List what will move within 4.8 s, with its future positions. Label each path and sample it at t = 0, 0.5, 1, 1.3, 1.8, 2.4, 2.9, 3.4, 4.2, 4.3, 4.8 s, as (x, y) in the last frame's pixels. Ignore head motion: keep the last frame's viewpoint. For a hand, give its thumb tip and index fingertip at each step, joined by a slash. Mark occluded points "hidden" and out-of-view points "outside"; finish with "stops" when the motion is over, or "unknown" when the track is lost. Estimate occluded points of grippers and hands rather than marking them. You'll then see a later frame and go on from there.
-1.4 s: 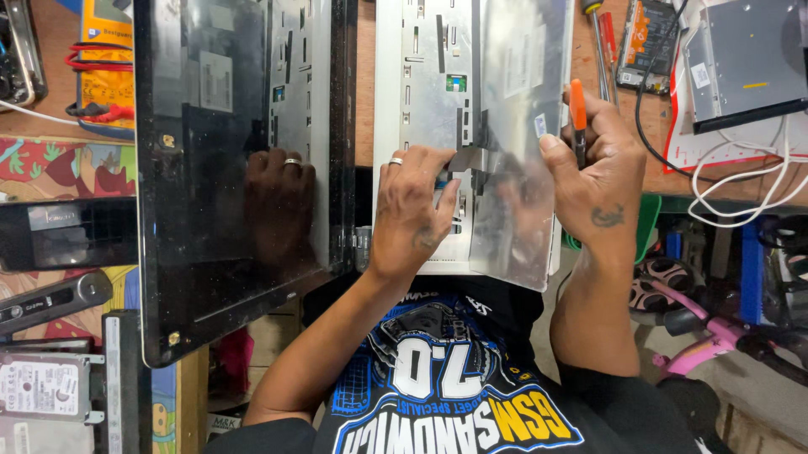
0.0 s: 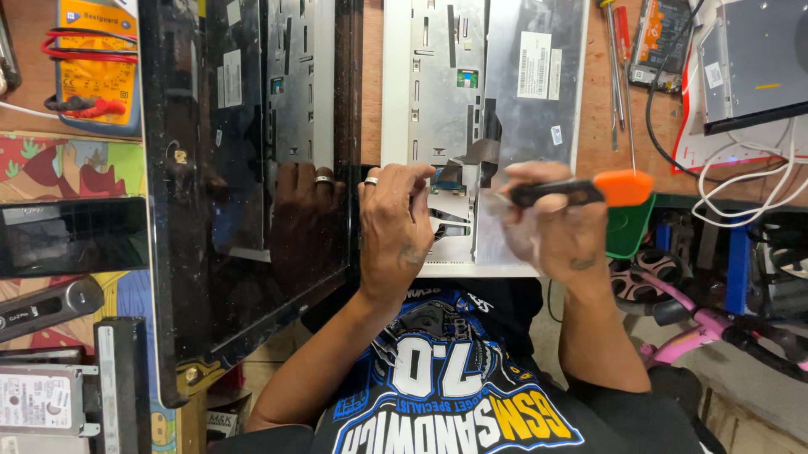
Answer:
orange and black opener knife: (574, 192) (521, 199) (506, 195) (509, 198) (505, 220) (495, 193) (479, 191) (482, 218) (561, 184) (563, 183) (590, 181)
left hand: (426, 187)/(431, 172) (428, 190)/(431, 172) (426, 190)/(430, 172) (426, 190)/(430, 172) (425, 190)/(430, 172) (422, 189)/(428, 169) (421, 191)/(426, 171) (422, 187)/(426, 169) (443, 163)/(439, 160) (443, 164)/(437, 161) (444, 156)/(436, 157)
right hand: (545, 196)/(520, 173) (478, 204)/(482, 187) (470, 203)/(477, 187) (475, 200)/(477, 184) (477, 201)/(479, 190) (462, 198)/(459, 185) (450, 196)/(450, 180) (456, 205)/(454, 189) (492, 183)/(506, 165) (495, 181)/(508, 165) (516, 183)/(534, 167)

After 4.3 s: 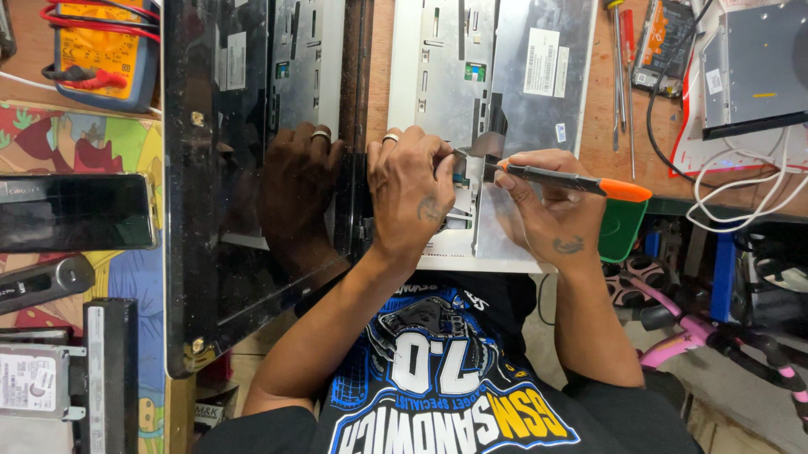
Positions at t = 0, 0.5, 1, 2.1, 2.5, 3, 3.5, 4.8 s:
black laptop keyboard with silver back: (533, 115) (533, 115) (539, 118) (585, 92) (698, 153) (637, 156) (328, 291) outside
orange and black opener knife: (572, 182) (598, 182) (655, 154) (676, 138) (790, 219) (768, 208) hidden (78, 382)
left hand: (453, 159)/(447, 156) (454, 151)/(446, 152) (486, 160)/(479, 131) (537, 162)/(537, 146) (620, 284)/(645, 241) (623, 369)/(641, 346) (363, 442)/(346, 392) outside
right hand: (504, 178)/(518, 162) (525, 181)/(543, 165) (622, 151)/(602, 147) (638, 144)/(612, 139) (741, 250)/(718, 204) (695, 199)/(669, 215) (467, 271)/(408, 283) (61, 438)/(53, 441)

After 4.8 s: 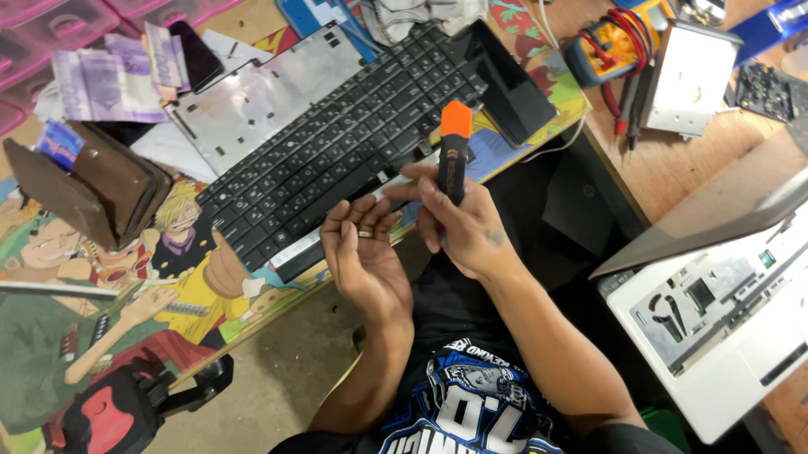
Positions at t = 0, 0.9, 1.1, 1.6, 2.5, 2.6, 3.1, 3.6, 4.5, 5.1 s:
orange and black opener knife: (452, 161) outside outside outside outside outside outside stops
left hand: (345, 226)/(345, 201) outside outside outside outside outside (802, 327)/outside (765, 265)/(787, 269) (795, 310)/outside outside
right hand: (428, 180)/(406, 174) outside outside outside outside outside outside outside (770, 365)/outside (746, 389)/(765, 375)

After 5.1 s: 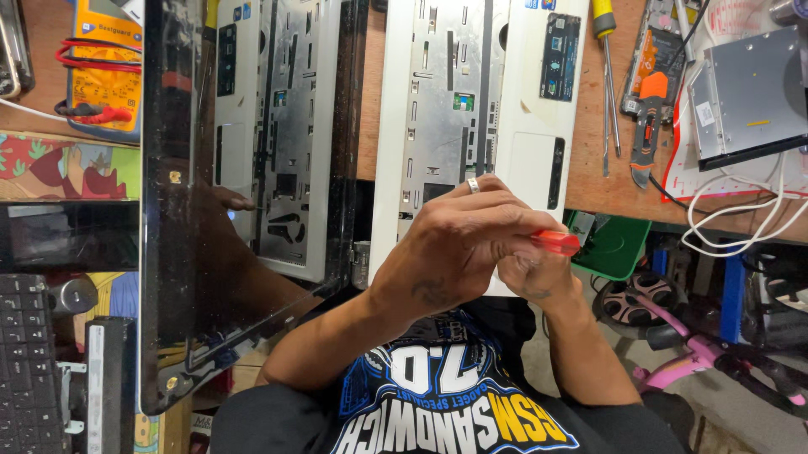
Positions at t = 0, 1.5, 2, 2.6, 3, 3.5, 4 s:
red-handled screwdriver: (530, 238) (515, 226) (555, 208) (664, 183) outside outside outside
left hand: (535, 248)/(558, 223) (499, 230)/(511, 221) (475, 201)/(479, 188) (501, 223)/(498, 214) (556, 181)/(557, 183) (597, 100)/(603, 105) (618, 48)/(627, 19)
right hand: (505, 241)/(499, 227) (481, 235)/(486, 227) (494, 219)/(501, 206) (560, 205)/(574, 189) (723, 201)/(745, 190) (724, 196)/(735, 192) (714, 201)/(723, 198)

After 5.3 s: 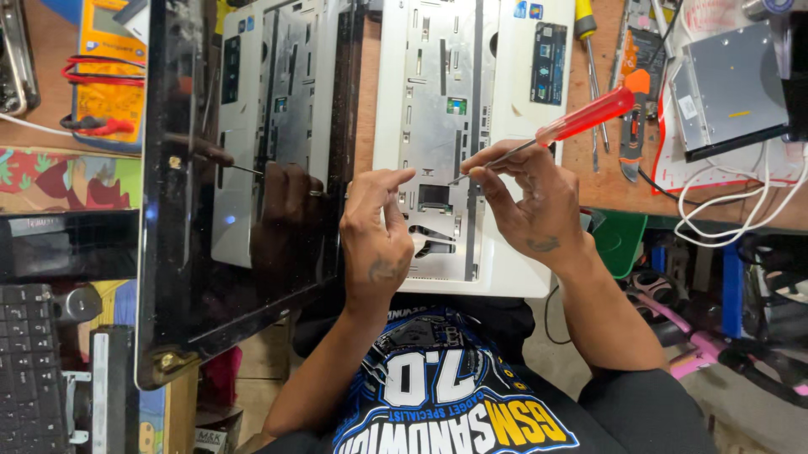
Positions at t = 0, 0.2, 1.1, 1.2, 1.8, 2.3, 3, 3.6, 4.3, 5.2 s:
red-handled screwdriver: (535, 140) (506, 162) (431, 185) (428, 187) (430, 196) (421, 199) (423, 191) (424, 195) (421, 189) (413, 170)
left hand: (392, 192)/(410, 171) (381, 220)/(403, 171) (379, 194)/(391, 160) (406, 200)/(414, 163) (427, 205)/(443, 164) (445, 194)/(425, 190) (429, 197)/(436, 175) (433, 195)/(431, 179) (429, 189)/(420, 183) (428, 185)/(400, 184)
right hand: (478, 173)/(491, 159) (458, 188)/(463, 166) (416, 202)/(410, 187) (423, 203)/(410, 187) (437, 207)/(425, 195) (421, 227)/(405, 209) (418, 198)/(416, 193) (420, 206)/(415, 198) (412, 200)/(409, 196) (411, 193)/(412, 182)

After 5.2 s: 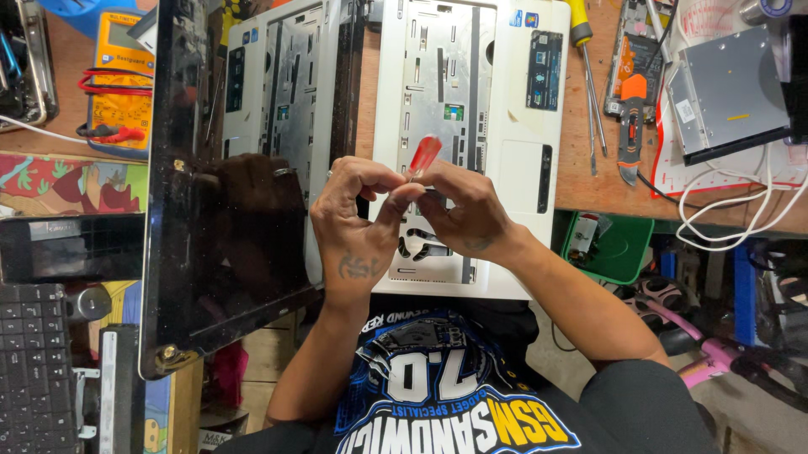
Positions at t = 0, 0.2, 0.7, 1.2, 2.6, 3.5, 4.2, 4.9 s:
red-handled screwdriver: (413, 173) (431, 156) (430, 163) (427, 187) (567, 135) outside (789, 167) (482, 141)
left hand: (427, 187)/(399, 186) (398, 178)/(399, 166) (396, 178)/(402, 163) (427, 190)/(424, 175) (446, 187)/(445, 182) (596, 69)/(604, 63) (555, 23)/(570, 14) (424, 140)/(433, 124)
right hand: (412, 196)/(412, 185) (415, 190)/(417, 175) (416, 191)/(415, 180) (415, 194)/(415, 182) (477, 175)/(488, 152) (702, 175)/(715, 167) (675, 152)/(692, 133) (445, 162)/(445, 153)

